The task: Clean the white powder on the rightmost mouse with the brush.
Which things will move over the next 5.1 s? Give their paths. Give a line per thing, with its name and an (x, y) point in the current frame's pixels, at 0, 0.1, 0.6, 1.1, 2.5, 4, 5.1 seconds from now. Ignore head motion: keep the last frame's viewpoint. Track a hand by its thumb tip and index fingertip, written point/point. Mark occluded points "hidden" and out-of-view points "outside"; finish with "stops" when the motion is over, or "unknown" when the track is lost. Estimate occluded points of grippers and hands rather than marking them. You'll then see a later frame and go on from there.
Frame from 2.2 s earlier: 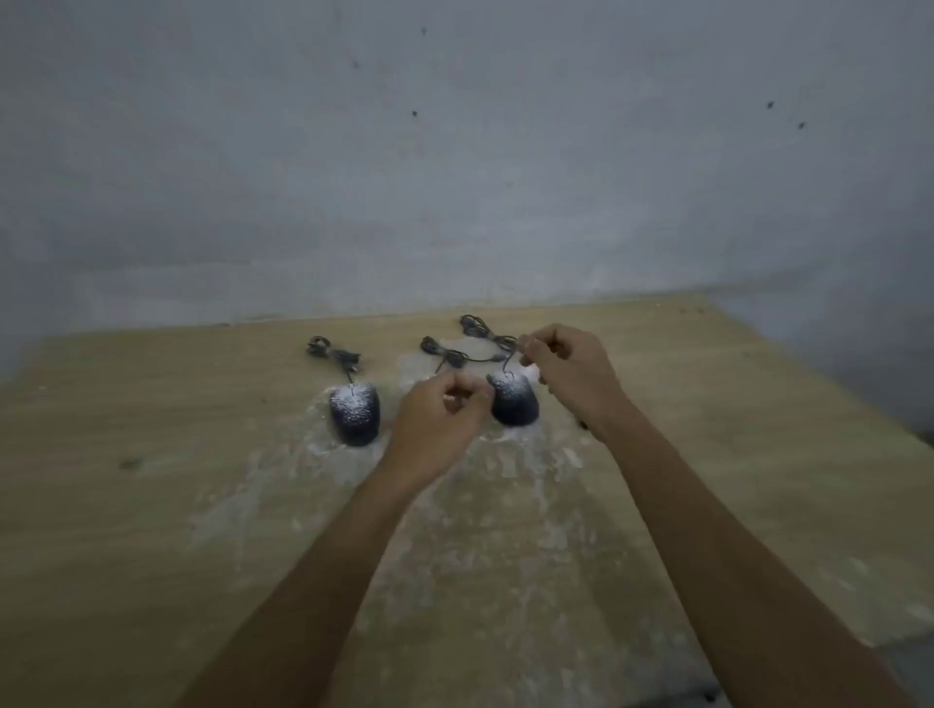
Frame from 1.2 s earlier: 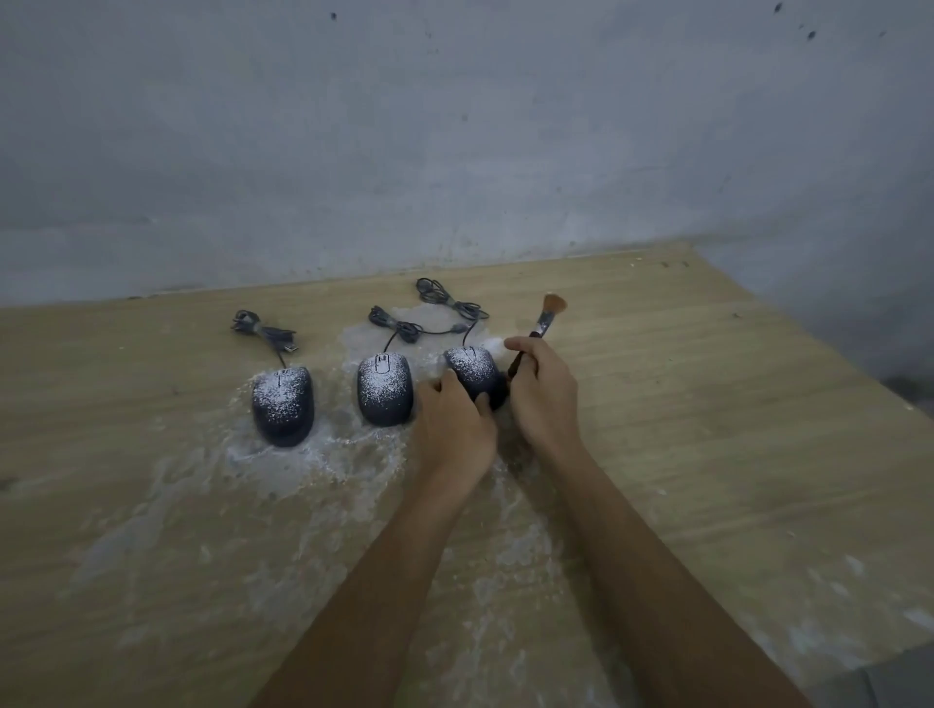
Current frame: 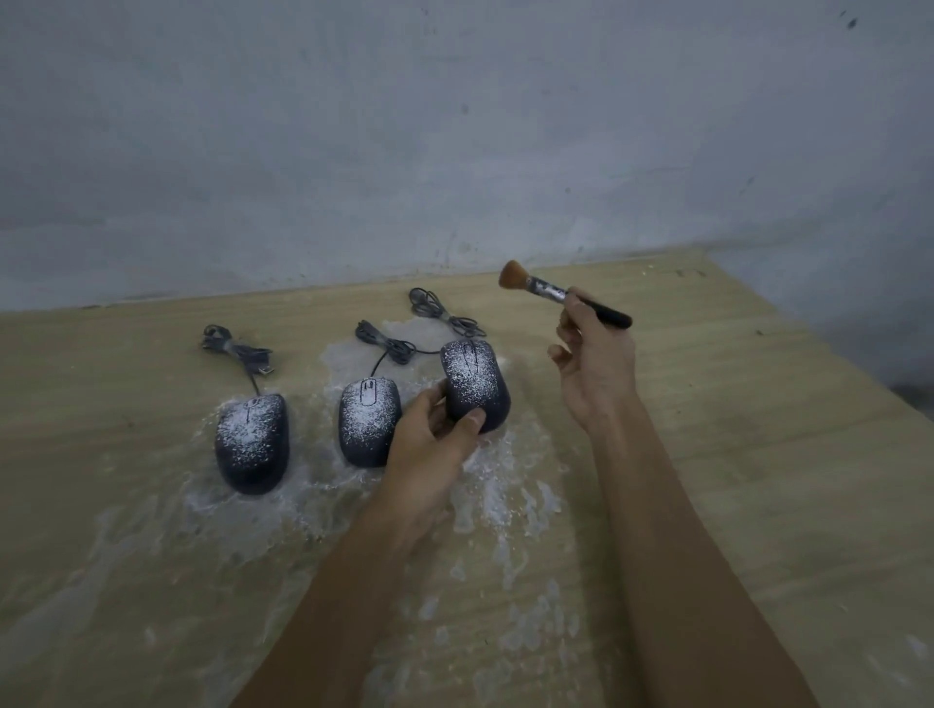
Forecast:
black-handled brush with orange bristles: (566, 298) (573, 306) (547, 312) (550, 299) (566, 299) (561, 316) (522, 308)
right hand: (566, 299)/(566, 293) (579, 296)/(570, 306) (544, 298)/(537, 314) (549, 285)/(537, 302) (565, 289)/(550, 302) (558, 306)/(542, 323) (516, 301)/(509, 315)

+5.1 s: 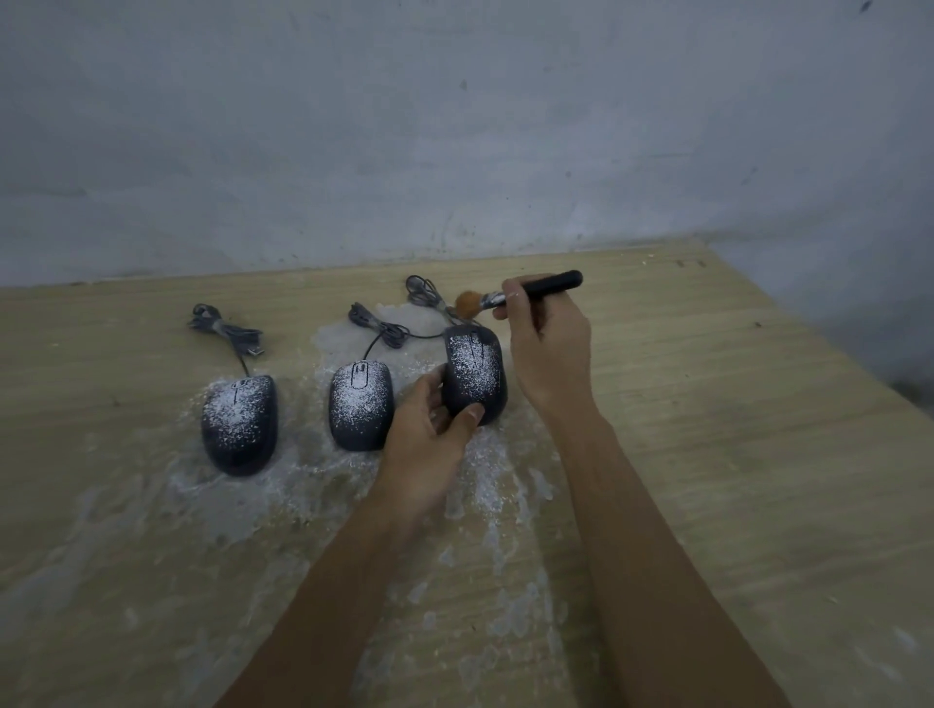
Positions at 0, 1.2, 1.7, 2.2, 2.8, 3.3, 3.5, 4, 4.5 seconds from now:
black-handled brush with orange bristles: (520, 292) (553, 316) (564, 315) (563, 320) (553, 310) (567, 299) (569, 311) (568, 325) (565, 341)
right hand: (514, 285)/(506, 299) (551, 299)/(539, 318) (561, 298)/(546, 319) (562, 303)/(546, 322) (555, 300)/(538, 317) (563, 286)/(545, 305) (564, 296)/(547, 312) (568, 312)/(545, 335) (567, 325)/(548, 340)

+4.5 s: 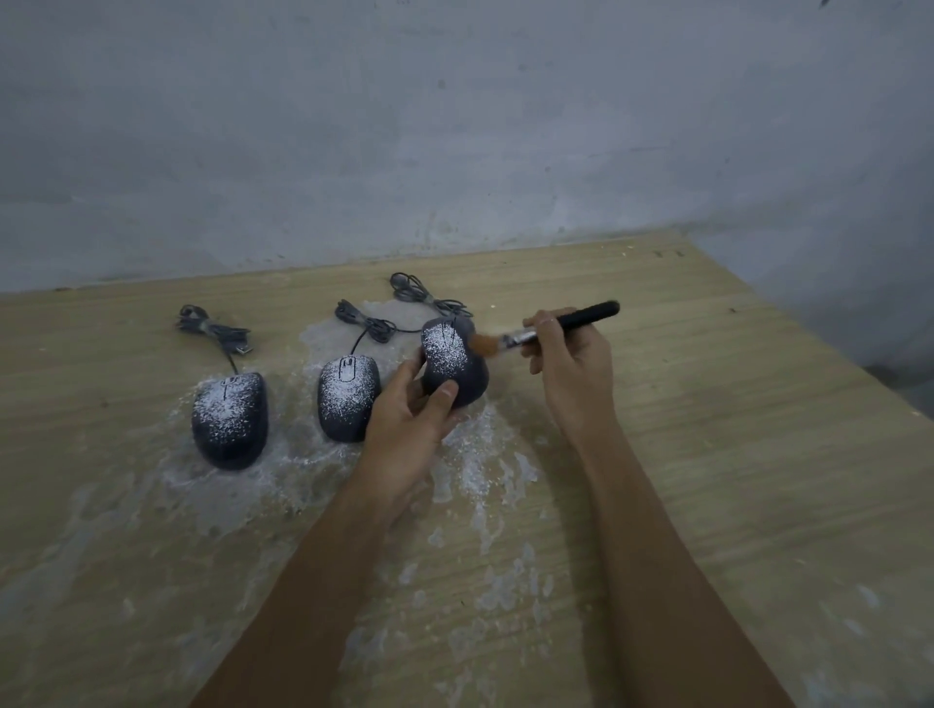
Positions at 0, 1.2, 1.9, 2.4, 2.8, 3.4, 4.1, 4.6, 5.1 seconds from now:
black-handled brush with orange bristles: (544, 328) (558, 326) (563, 309) (537, 310) (549, 327) (539, 329) (549, 319) (551, 330) (559, 320)
right hand: (546, 313)/(528, 329) (555, 311)/(538, 326) (558, 295)/(545, 308) (535, 298)/(523, 310) (540, 312)/(529, 326) (529, 312)/(520, 329) (543, 308)/(531, 323) (542, 316)/(532, 333) (549, 304)/(540, 319)

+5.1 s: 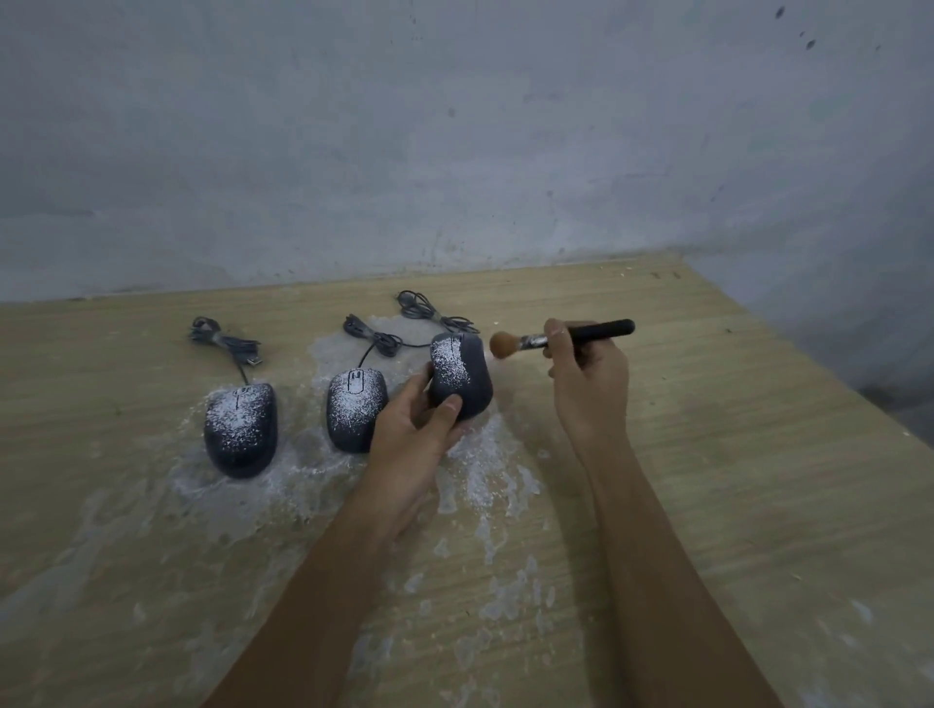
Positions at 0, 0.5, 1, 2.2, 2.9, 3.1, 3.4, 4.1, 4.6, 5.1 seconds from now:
black-handled brush with orange bristles: (562, 337) (508, 295) (521, 302) (516, 297) (499, 296) (527, 294) (522, 291) (534, 297) (527, 306) (519, 291)
right hand: (552, 322)/(543, 336) (497, 282)/(493, 300) (514, 284)/(506, 302) (510, 281)/(503, 295) (487, 285)/(484, 296) (516, 282)/(509, 292) (511, 279)/(504, 288) (523, 284)/(516, 298) (517, 291)/(509, 303) (509, 278)/(504, 290)

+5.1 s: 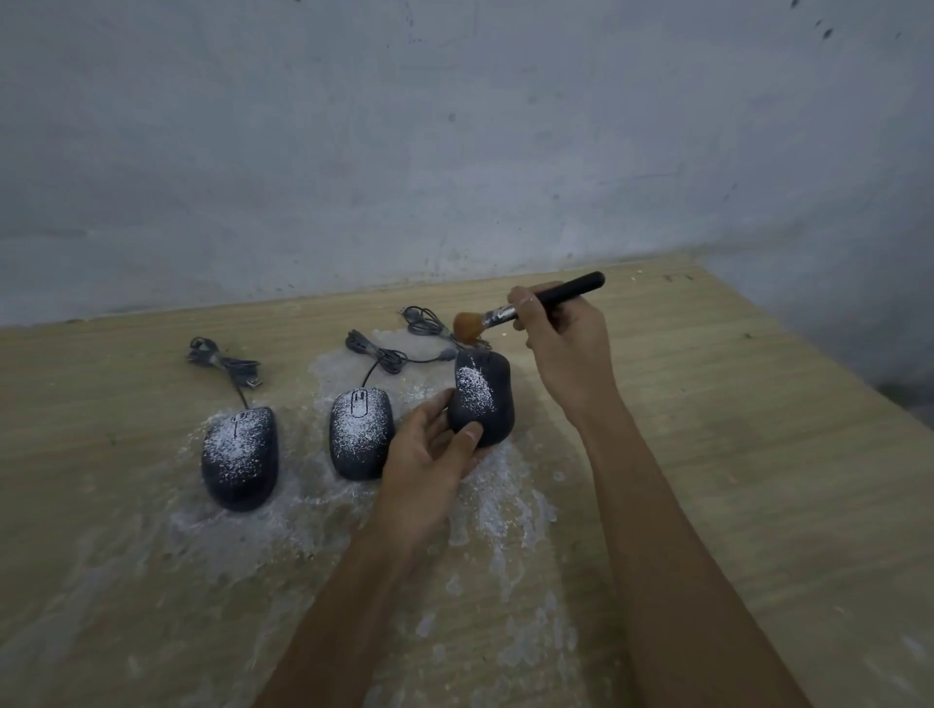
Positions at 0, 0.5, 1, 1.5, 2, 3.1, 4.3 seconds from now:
black-handled brush with orange bristles: (530, 305) (535, 314) (531, 327) (520, 330) (532, 336) (554, 362) (560, 368)
right hand: (518, 292)/(513, 305) (524, 300)/(515, 313) (516, 312)/(513, 332) (507, 313)/(506, 334) (517, 322)/(515, 336) (537, 345)/(534, 362) (548, 352)/(540, 370)

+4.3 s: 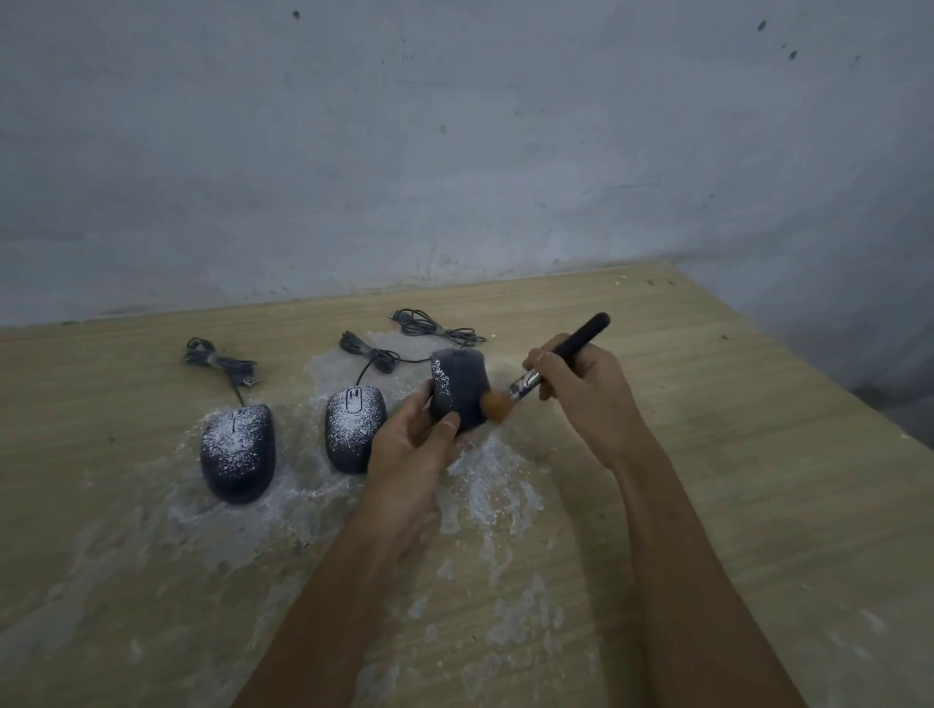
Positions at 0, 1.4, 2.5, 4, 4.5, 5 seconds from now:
black-handled brush with orange bristles: (546, 365) (531, 371) (532, 320) (533, 306) (470, 339) (505, 283)
left hand: (451, 424)/(434, 382) (470, 423)/(441, 377) (465, 430)/(439, 379) (462, 429)/(446, 376) (452, 420)/(443, 384) (445, 417)/(431, 375)
right hand: (535, 350)/(527, 366) (517, 356)/(516, 376) (521, 304)/(513, 320) (520, 291)/(515, 319) (449, 330)/(467, 353) (485, 273)/(493, 294)

